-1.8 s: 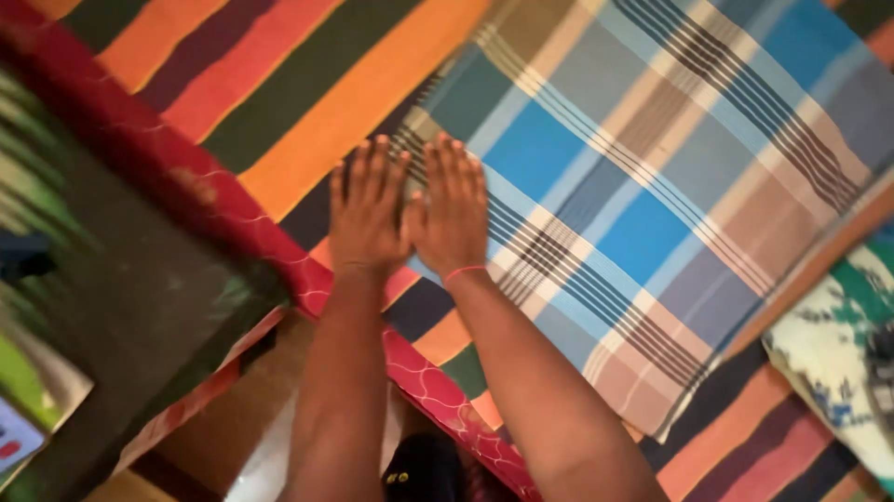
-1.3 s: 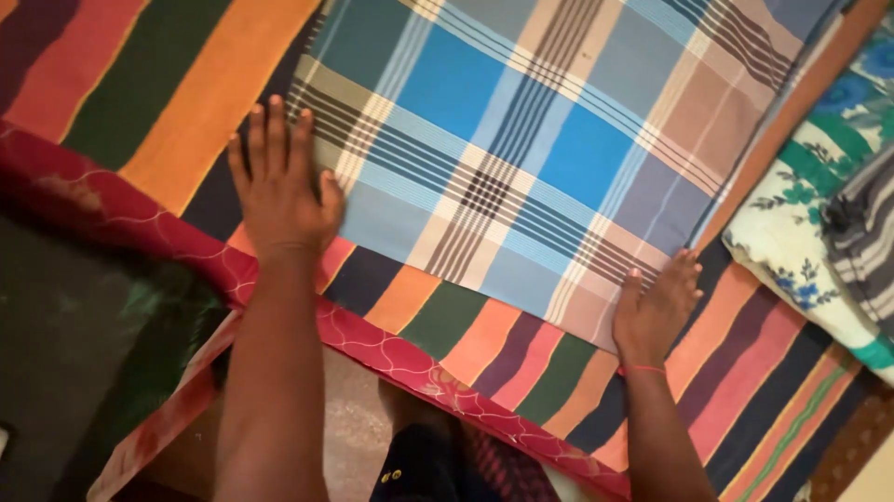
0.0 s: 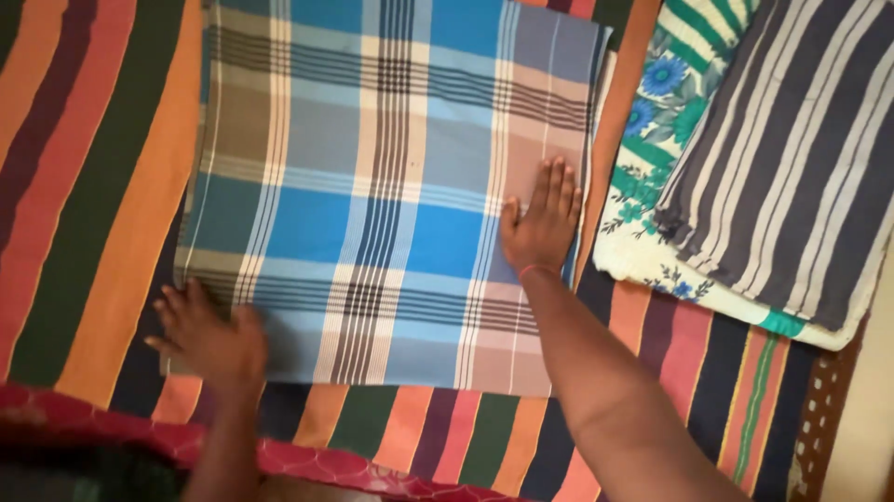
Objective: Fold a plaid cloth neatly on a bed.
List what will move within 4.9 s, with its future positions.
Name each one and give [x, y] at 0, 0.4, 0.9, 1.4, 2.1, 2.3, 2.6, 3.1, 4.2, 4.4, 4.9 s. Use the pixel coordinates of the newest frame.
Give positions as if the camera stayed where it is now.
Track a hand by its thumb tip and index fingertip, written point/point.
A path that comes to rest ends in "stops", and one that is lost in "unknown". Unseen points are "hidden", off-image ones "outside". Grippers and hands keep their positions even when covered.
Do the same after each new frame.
left hand: [253, 305]/[206, 271] [525, 192]/[527, 151] [603, 114]/[608, 61] [620, 85]/[625, 33] [371, 71]/[329, 21] [463, 78]/[438, 24] [463, 41]/outside [577, 54]/[548, 1] [256, 327]/[206, 298] [254, 347]/[199, 314] [226, 367]/[173, 332]
right hand: [514, 199]/[550, 160] [525, 199]/[558, 163] [534, 203]/[567, 168] [537, 205]/[560, 171] [525, 205]/[558, 166] [522, 203]/[556, 165] [522, 205]/[555, 166] [526, 196]/[561, 155] [543, 222]/[582, 181] [535, 221]/[574, 181] [292, 351]/[313, 295]

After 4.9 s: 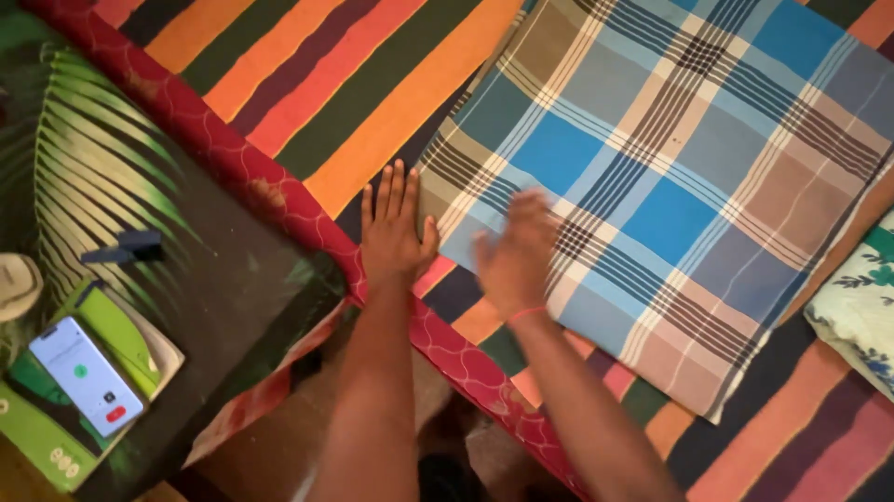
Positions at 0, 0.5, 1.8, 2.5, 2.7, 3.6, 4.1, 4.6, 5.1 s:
left hand: [430, 222]/[409, 170] [421, 223]/[397, 167] [416, 217]/[391, 164] [415, 219]/[392, 167] [414, 220]/[392, 169] [412, 220]/[392, 166] [413, 227]/[379, 166] [393, 213]/[370, 150] [395, 215]/[373, 149]
right hand: [482, 236]/[523, 193] [457, 124]/[483, 119] [473, 13]/outside outside [494, 5]/outside [411, 148]/[454, 107] [370, 169]/[400, 120] [388, 162]/[409, 131] [430, 162]/[450, 187]

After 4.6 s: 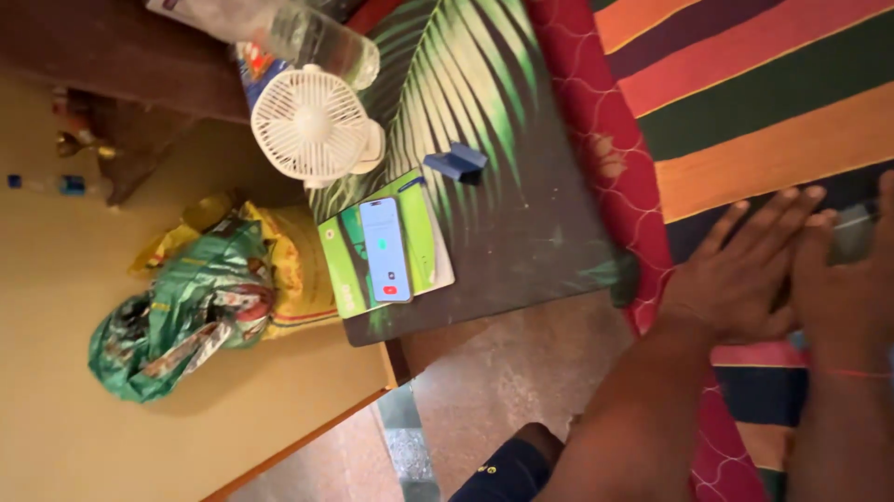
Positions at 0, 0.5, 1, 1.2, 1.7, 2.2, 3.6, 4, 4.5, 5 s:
left hand: [804, 298]/[822, 211] [821, 310]/[840, 217] [824, 312]/[840, 233] [849, 321]/[869, 236] [862, 353]/[882, 259] outside outside outside outside outside
right hand: [826, 228]/[879, 197] [842, 228]/[833, 262] [845, 242]/[889, 202] [877, 240]/outside outside outside outside outside outside outside

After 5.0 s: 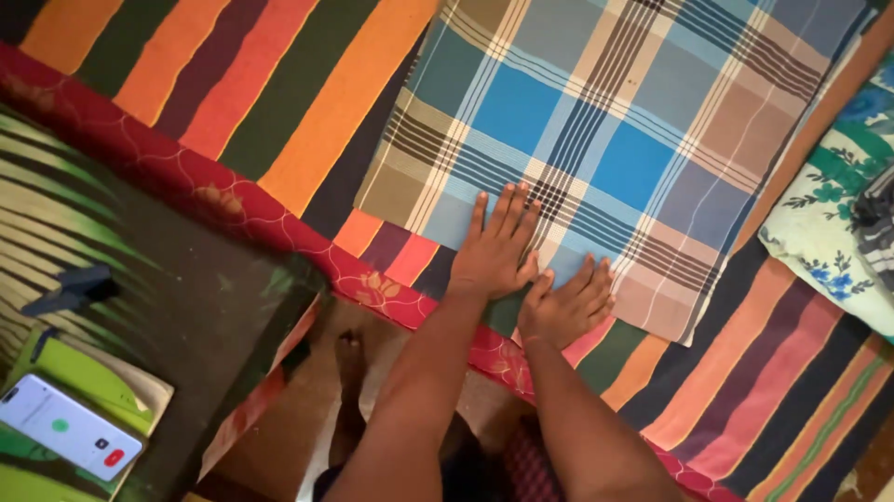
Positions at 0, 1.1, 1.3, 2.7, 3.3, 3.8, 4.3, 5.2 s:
blue and brown plaid cloth: [608, 91] [608, 91] [608, 91] [608, 91] [608, 91] [608, 91] [608, 91] [476, 17]
left hand: [533, 254]/[531, 198] [455, 228]/[432, 179] [460, 226]/[436, 177] [455, 268]/[427, 220] [387, 199]/[392, 187] [385, 174]/[389, 176] [376, 174]/[381, 174] [368, 189]/[383, 179]
right hand: [548, 269]/[592, 254] [557, 276]/[596, 262] [558, 272]/[600, 258] [668, 323]/[652, 303] [700, 300]/[683, 281] [705, 303]/[695, 293] [719, 190]/[726, 178] [331, 206]/[357, 160]

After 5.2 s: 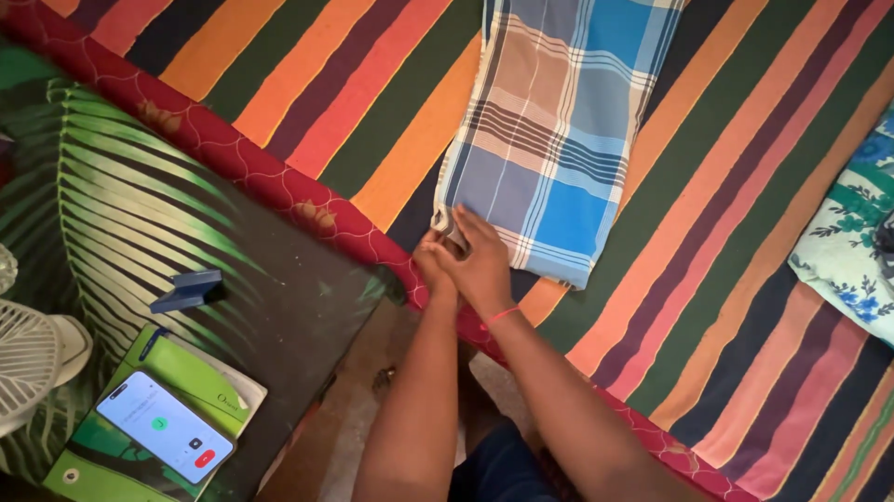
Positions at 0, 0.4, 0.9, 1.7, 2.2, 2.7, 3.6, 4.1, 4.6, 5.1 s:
blue and brown plaid cloth: [559, 91] [552, 104] [655, 111] [613, 117] [565, 116] [560, 110] [559, 126] [597, 100] [592, 121] [571, 125]
left hand: [437, 231]/[451, 222] [442, 220]/[449, 233] [453, 204]/[457, 216] [441, 216]/[450, 225] [438, 222]/[446, 226] [439, 229]/[446, 222] [434, 230]/[448, 224] [474, 216]/[466, 213] stops
right hand: [432, 249]/[456, 209] [489, 198]/[490, 191] [740, 316]/[733, 299] [693, 192]/[679, 192] [446, 229]/[446, 205] [485, 252]/[487, 222] [587, 283]/[603, 254] [587, 274]/[593, 289] [575, 276]/[590, 281] [592, 254]/[583, 258]

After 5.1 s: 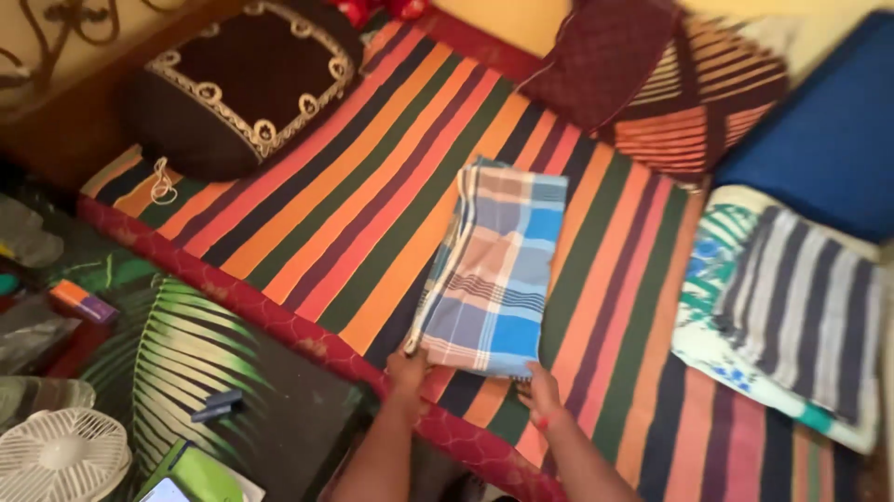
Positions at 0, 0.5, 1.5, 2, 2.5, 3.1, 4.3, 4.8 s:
blue and brown plaid cloth: [493, 265] [556, 231] [557, 118] [466, 246] stops
left hand: [426, 343]/[424, 339] [428, 241]/[419, 228] [425, 150]/[419, 132] [376, 366]/[372, 374] [442, 322]/[420, 300] [435, 321]/[416, 290] stops
right hand: [530, 360]/[524, 365] [759, 277]/[727, 275] [828, 278]/[786, 264] [540, 447]/[541, 448] [454, 357]/[467, 332] [449, 251]/[457, 220] [459, 186]/[479, 155] [517, 182]/[544, 167]

